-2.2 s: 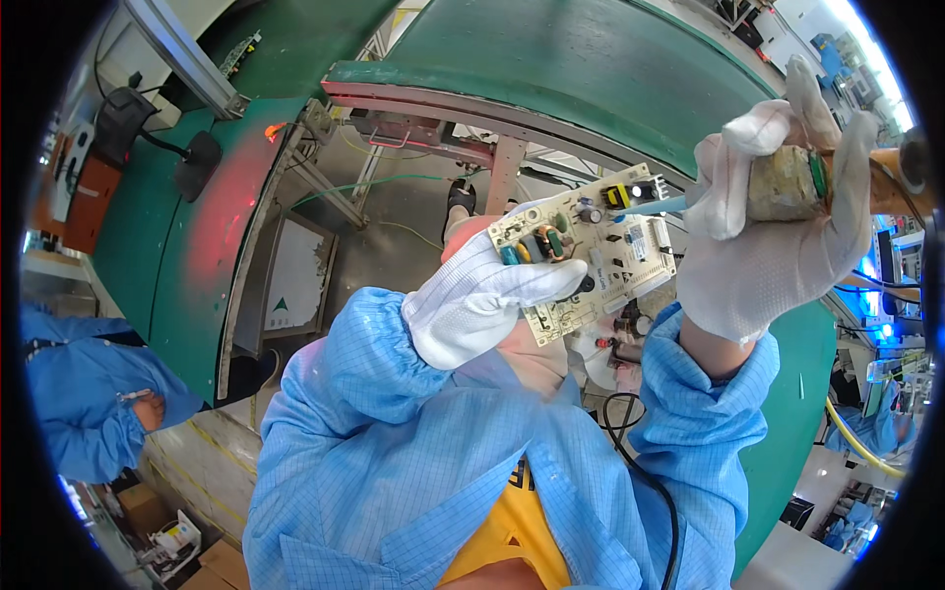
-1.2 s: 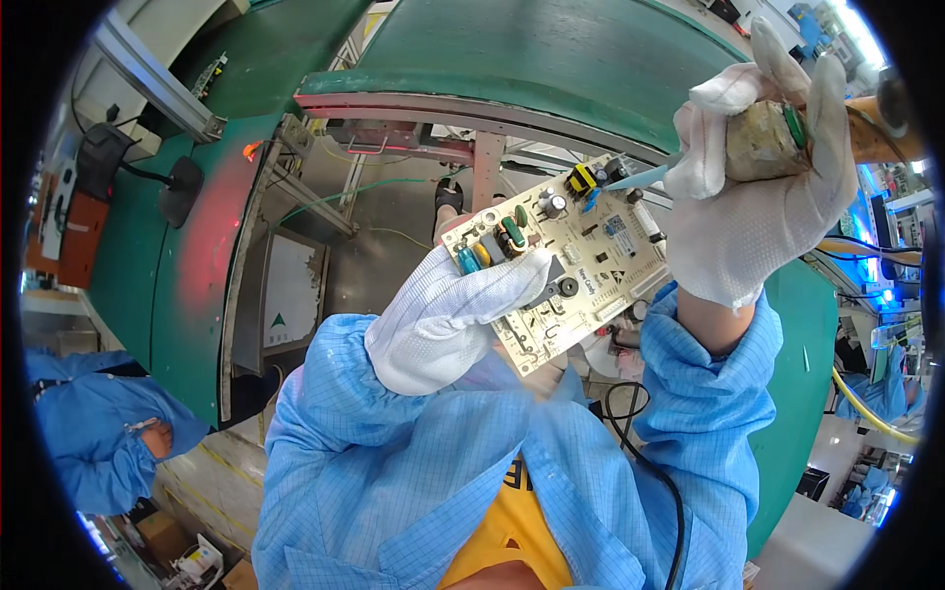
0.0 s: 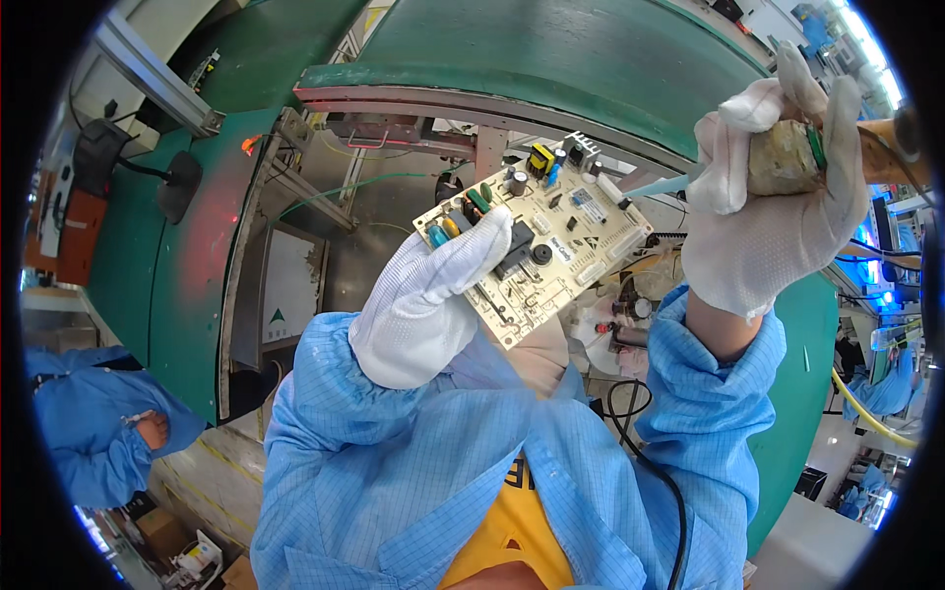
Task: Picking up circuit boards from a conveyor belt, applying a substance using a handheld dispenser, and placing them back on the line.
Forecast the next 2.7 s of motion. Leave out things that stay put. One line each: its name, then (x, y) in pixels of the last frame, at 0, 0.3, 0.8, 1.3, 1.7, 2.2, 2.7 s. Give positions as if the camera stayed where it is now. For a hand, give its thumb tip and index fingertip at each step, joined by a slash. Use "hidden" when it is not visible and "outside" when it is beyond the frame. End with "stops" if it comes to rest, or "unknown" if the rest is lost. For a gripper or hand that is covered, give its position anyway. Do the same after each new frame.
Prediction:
cream circuit board with green underside: (534, 242) (529, 236) (523, 241) (466, 198) (285, 65) (239, 77) (220, 74)
glue dispenser with blue nozzle: (786, 158) (774, 159) (770, 184) (785, 137) (884, 315) stops
left hand: (475, 223)/(511, 200) (465, 214)/(511, 192) (460, 220)/(504, 192) (440, 221)/(462, 196) (288, 83)/(298, 64) (267, 92)/(264, 68) (279, 74)/(267, 78)
right hand: (864, 130)/(774, 57) (841, 126)/(761, 59) (861, 140)/(805, 120) (890, 205)/(804, 81) (831, 142)/(785, 104) (721, 118)/(709, 127) (703, 119)/(708, 131)

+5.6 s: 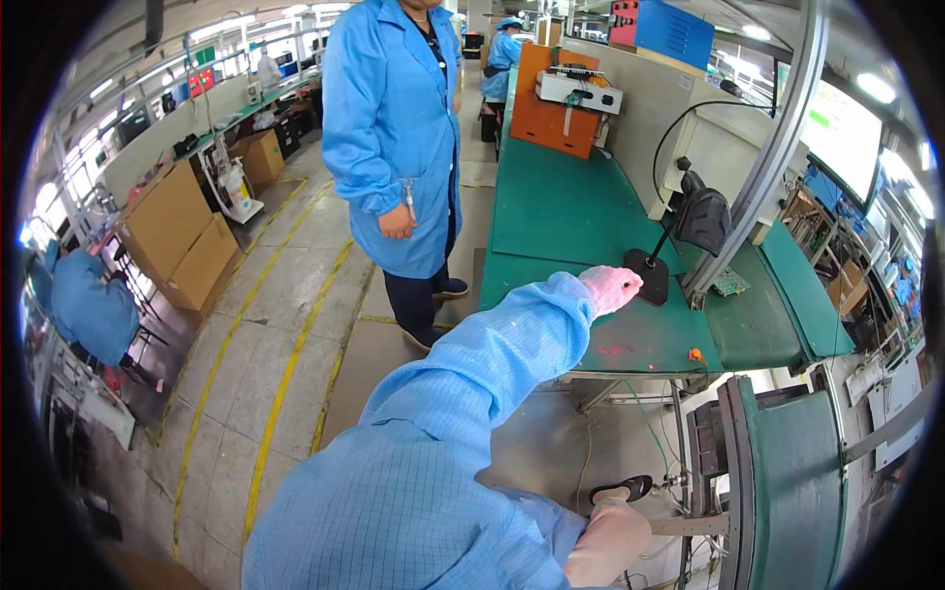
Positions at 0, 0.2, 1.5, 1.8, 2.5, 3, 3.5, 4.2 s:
cream circuit board with green underside: hidden hidden hidden hidden hidden (796, 449) (723, 371) (704, 342)
left hand: (635, 288)/(634, 285) (641, 287)/(641, 283) (633, 283)/(631, 281) (633, 286)/(629, 283) (607, 255)/(604, 249) (694, 335)/(727, 312) (708, 405)/(729, 424) (688, 346)/(698, 336)

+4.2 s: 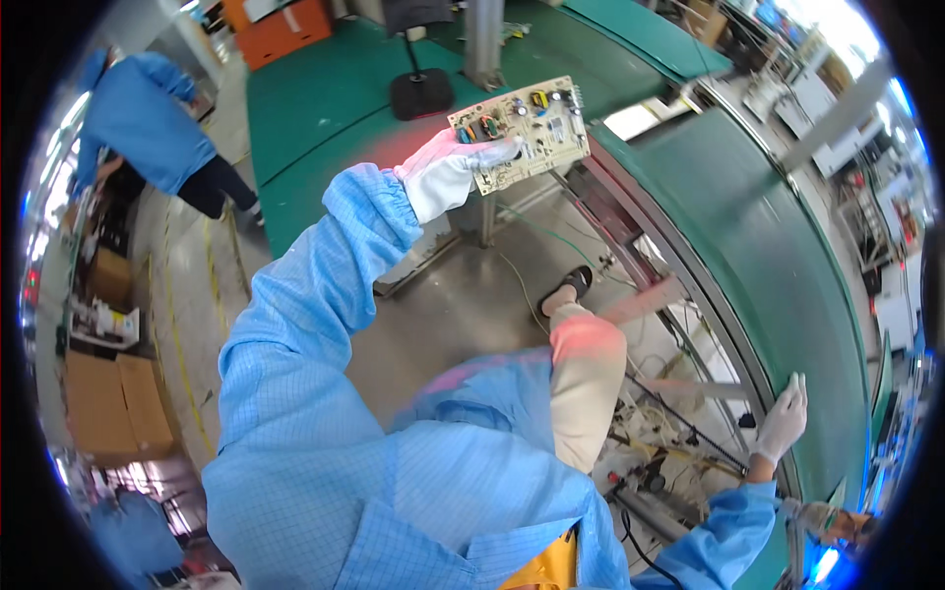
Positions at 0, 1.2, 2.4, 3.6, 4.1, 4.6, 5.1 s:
cream circuit board with green underside: (521, 134) (608, 137) (586, 81) (558, 65) stops
left hand: (517, 146)/(529, 129) (609, 144)/(614, 144) (582, 105)/(580, 78) (523, 151)/(526, 145) (524, 149)/(527, 144) (514, 135)/(511, 121) (518, 145)/(515, 140)
right hand: (794, 388)/(796, 376) (804, 386)/(808, 385) (802, 380)/(806, 370) (805, 372)/(806, 369) (806, 373)/(801, 369) (806, 372)/(793, 382) (804, 379)/(806, 360)

